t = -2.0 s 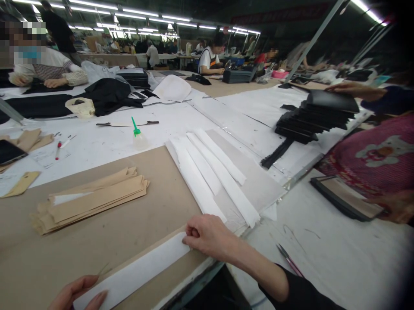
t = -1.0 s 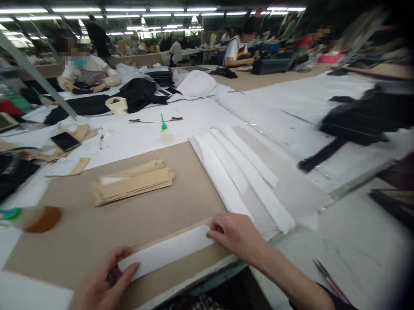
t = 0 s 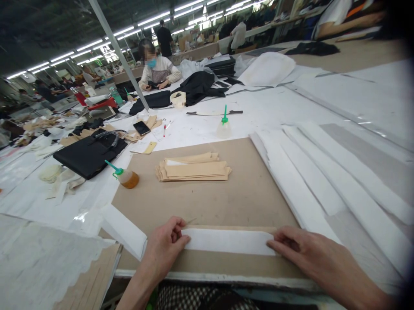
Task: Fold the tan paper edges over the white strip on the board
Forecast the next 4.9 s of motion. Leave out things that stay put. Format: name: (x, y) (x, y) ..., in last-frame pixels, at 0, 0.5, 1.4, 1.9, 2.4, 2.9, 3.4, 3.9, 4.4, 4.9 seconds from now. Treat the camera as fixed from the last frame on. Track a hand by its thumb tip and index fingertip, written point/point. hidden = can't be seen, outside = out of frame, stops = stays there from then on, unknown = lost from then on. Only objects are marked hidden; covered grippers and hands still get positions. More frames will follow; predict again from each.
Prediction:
white strip: (226, 241) (224, 241) (228, 241) (220, 241) stops
tan paper backing strip: (226, 235) (226, 235) (231, 234) (223, 236) (219, 237) stops
right hand: (272, 240)/(280, 249) (279, 239)/(268, 225) (295, 248)/(271, 236) (280, 266)/(261, 242) (330, 285)/(293, 256) (314, 273)/(283, 256) (307, 266)/(281, 249) (300, 266)/(274, 243) (293, 265)/(274, 247) (300, 267)/(274, 250)

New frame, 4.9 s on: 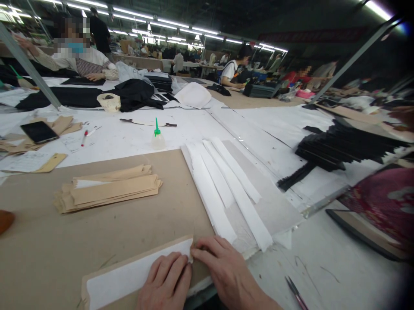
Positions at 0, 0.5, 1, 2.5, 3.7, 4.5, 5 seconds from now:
left hand: (182, 277)/(191, 266) (181, 277)/(190, 266) (176, 270)/(187, 266) (181, 257)/(189, 246) (181, 259)/(188, 248) (179, 259)/(188, 252) (61, 288)/(73, 279)
right hand: (207, 263)/(189, 257) (211, 260)/(197, 266) (202, 267)/(192, 262) (207, 248)/(190, 237) (208, 253)/(190, 245) (206, 259)/(189, 238) (139, 304)/(114, 305)

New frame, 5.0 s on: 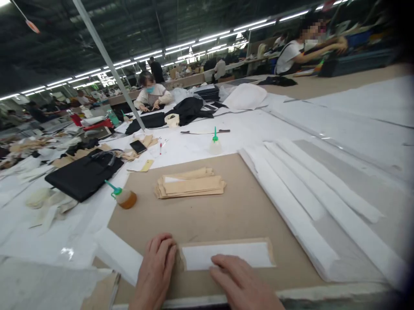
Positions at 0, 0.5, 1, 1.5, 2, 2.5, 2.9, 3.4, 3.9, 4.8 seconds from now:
left hand: (173, 246)/(176, 244) (179, 246)/(182, 247) (178, 256)/(177, 234) (182, 271)/(185, 263) (177, 275)/(185, 262) (178, 279)/(188, 260) (175, 279)/(191, 268) (176, 276)/(183, 269) (175, 268)/(186, 255) (181, 253)/(181, 247)
right hand: (230, 281)/(211, 272) (213, 282)/(194, 267) (216, 279)/(192, 270) (209, 277)/(194, 274) (207, 278)/(194, 272) (209, 278)/(190, 268) (212, 277)/(193, 266) (210, 281)/(191, 264) (210, 283)/(191, 262) (197, 265)/(190, 255)

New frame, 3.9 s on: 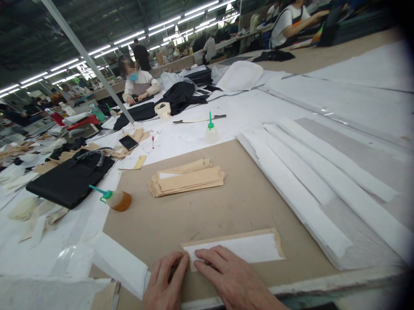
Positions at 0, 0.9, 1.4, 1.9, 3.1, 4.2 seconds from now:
left hand: (176, 273)/(187, 257) (182, 256)/(181, 248) (180, 258)/(185, 248) (179, 262)/(182, 254) (180, 262)/(184, 254) (181, 258)/(185, 249)
right hand: (216, 284)/(194, 265) (200, 269)/(192, 258) (199, 268)/(193, 258) (200, 275)/(192, 258) stops

